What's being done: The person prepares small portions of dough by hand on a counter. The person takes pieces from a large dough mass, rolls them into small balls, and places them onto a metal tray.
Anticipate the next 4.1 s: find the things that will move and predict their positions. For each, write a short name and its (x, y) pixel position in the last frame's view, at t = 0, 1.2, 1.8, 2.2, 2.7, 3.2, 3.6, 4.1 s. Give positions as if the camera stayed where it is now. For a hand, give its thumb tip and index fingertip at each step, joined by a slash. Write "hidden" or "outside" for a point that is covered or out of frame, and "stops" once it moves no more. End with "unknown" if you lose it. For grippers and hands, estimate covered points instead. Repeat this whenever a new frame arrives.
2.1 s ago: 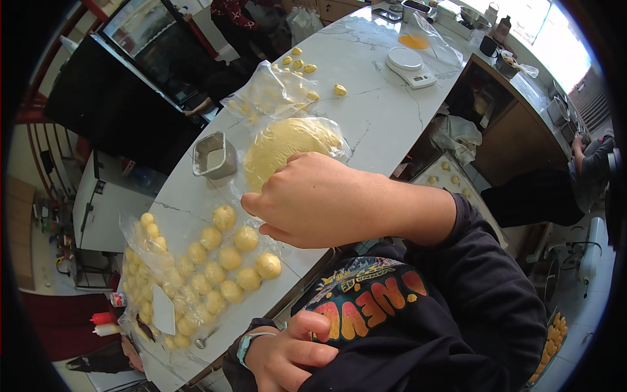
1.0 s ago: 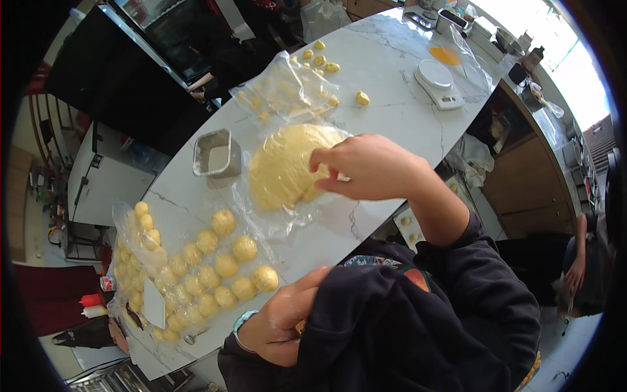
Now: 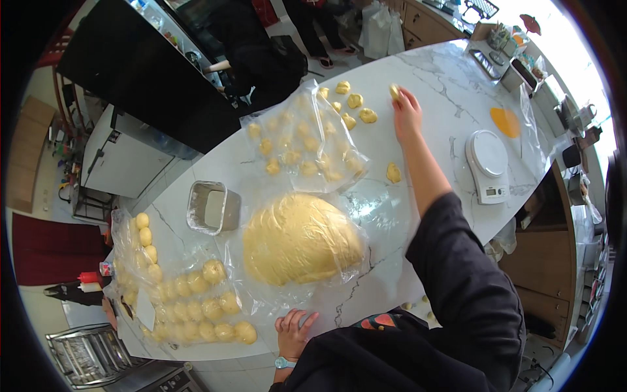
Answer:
small yellow dough ball: (395, 92) hidden hidden (376, 241) (392, 268) (412, 240) (400, 255) hidden
right hand: (399, 94)/(396, 88) (412, 223)/(416, 223) (389, 224)/(394, 222) (383, 224)/(386, 215) (393, 249)/(399, 243) (405, 221)/(411, 218) (403, 238)/(423, 221) (406, 219)/(409, 214)

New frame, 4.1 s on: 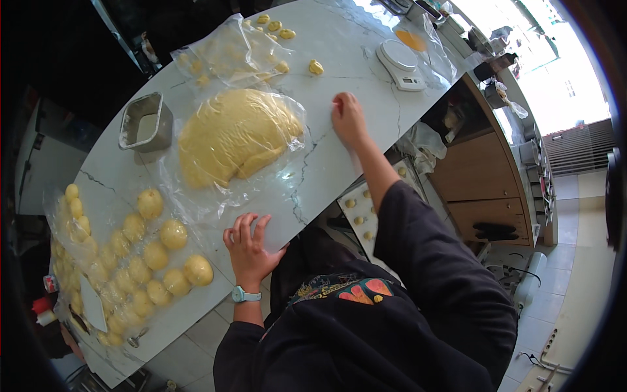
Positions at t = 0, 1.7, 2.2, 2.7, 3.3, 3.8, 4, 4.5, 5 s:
small yellow dough ball: hidden (383, 233) (389, 234) (402, 232) (411, 230) stops
small yellow dough ball: (315, 68) (315, 68) (315, 68) (315, 68) (315, 68) (323, 67) (346, 153) hidden hidden
left hand: (284, 244)/(268, 216) (249, 244)/(227, 220) (248, 243)/(226, 219) (246, 240)/(225, 218) (254, 245)/(230, 225) (280, 252)/(260, 228) (281, 254)/(261, 228) (282, 249)/(264, 222) (282, 247)/(262, 223)
right hand: (334, 109)/(335, 104) (414, 218)/(421, 216) (388, 232)/(393, 229) (398, 232)/(406, 230) (417, 179)/(417, 176) (317, 74)/(318, 65) (337, 133)/(342, 124) (330, 110)/(332, 108) (326, 135)/(329, 131)

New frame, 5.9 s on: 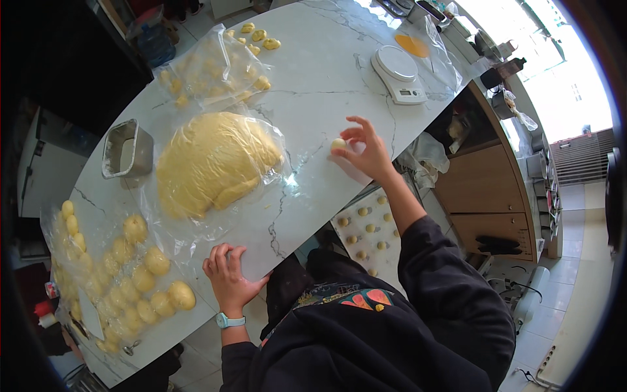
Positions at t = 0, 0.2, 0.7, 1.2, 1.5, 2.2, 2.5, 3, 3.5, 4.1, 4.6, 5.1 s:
small yellow dough ball: (338, 146) (328, 156) (328, 151) (369, 259) (384, 265) (387, 262) (387, 262) hidden hidden hidden hidden hidden
small yellow dough ball: (271, 44) (271, 44) (271, 44) (271, 44) (271, 44) (271, 44) (271, 44) (271, 44) (273, 47) (274, 49) (333, 144) hidden
left hand: (266, 272)/(244, 249) (265, 273)/(243, 250) (263, 273)/(238, 251) (240, 267)/(215, 246) (229, 262)/(205, 241) (239, 268)/(215, 248) (240, 267)/(217, 248) (257, 271)/(232, 250) (272, 279)/(251, 257) (271, 277)/(250, 253) stops
right hand: (339, 140)/(344, 121) (324, 155)/(325, 145) (329, 154)/(335, 136) (368, 258)/(364, 252) (380, 265)/(386, 262) (360, 276)/(368, 268) (359, 277)/(366, 268) (354, 159)/(357, 150) (280, 47)/(277, 42) (279, 67)/(274, 53) (340, 141)/(339, 132) (340, 141)/(340, 136)

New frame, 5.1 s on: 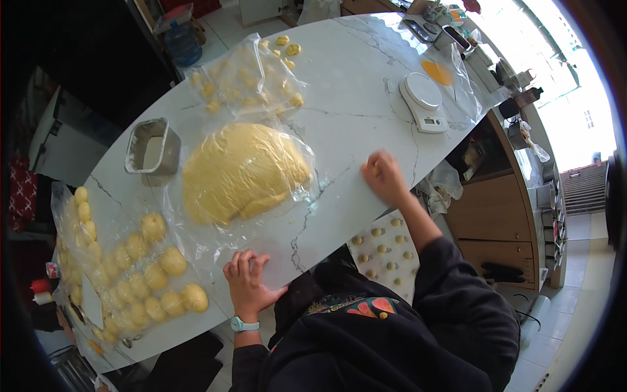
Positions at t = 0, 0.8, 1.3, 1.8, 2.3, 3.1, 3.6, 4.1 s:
small yellow dough ball: hidden hidden (361, 164) (361, 164) (361, 164) (364, 165) (389, 185) (411, 204)
left hand: (284, 284)/(267, 259) (284, 281)/(269, 257) (283, 279)/(268, 254) (280, 282)/(265, 258) (279, 281)/(264, 255) (282, 280)/(266, 255) (279, 281)/(262, 255) (263, 276)/(246, 252)
right hand: (365, 162)/(365, 158) (360, 146)/(362, 145) (358, 147)/(368, 134) (341, 166)/(344, 162) (361, 143)/(362, 136) (365, 160)/(373, 140) (339, 157)/(341, 148) (406, 213)/(411, 194)

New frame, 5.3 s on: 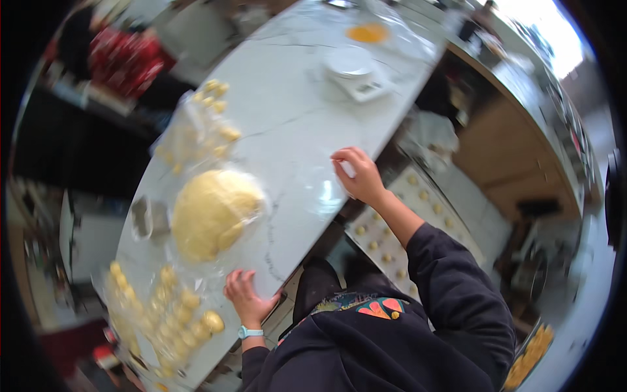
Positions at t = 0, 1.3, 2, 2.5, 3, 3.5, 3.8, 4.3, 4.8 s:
small yellow dough ball: (212, 85) (247, 68) (272, 72) (320, 151) hidden hidden hidden hidden (331, 164)
left hand: (277, 290)/(250, 274) (287, 278)/(275, 260) (297, 277)/(270, 255) (295, 276)/(271, 251) (296, 274)/(271, 250) (291, 273)/(266, 251) (295, 273)/(270, 251) (290, 278)/(266, 259) (286, 286)/(264, 265)
right hand: (338, 165)/(337, 159) (251, 65)/(254, 62) (272, 76)/(274, 72) (308, 130)/(314, 117) (303, 145)/(306, 137) (317, 149)/(320, 144) (305, 133)/(311, 128) (319, 160)/(322, 158) (325, 160)/(327, 154)

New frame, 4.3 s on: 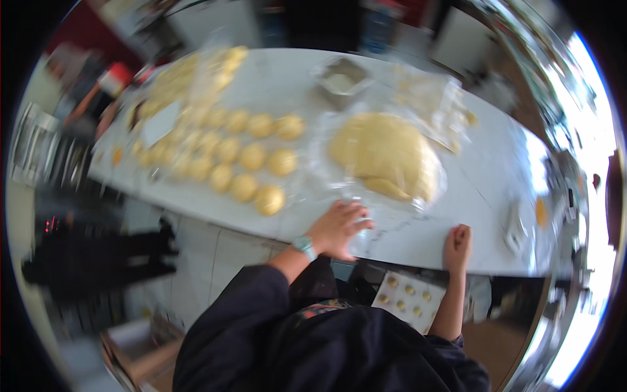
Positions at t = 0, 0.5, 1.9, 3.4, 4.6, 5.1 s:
small yellow dough ball: hidden (466, 244) (450, 245) hidden hidden hidden
left hand: (353, 254)/(369, 226) (347, 255)/(364, 228) (343, 243)/(357, 214) (340, 256)/(354, 225) (350, 258)/(366, 230) (348, 259)/(363, 230)
right hand: (458, 229)/(461, 230) (463, 235)/(468, 234) (444, 252)/(457, 244) (464, 158)/(472, 150) (443, 207)/(447, 206) (427, 218)/(431, 218)

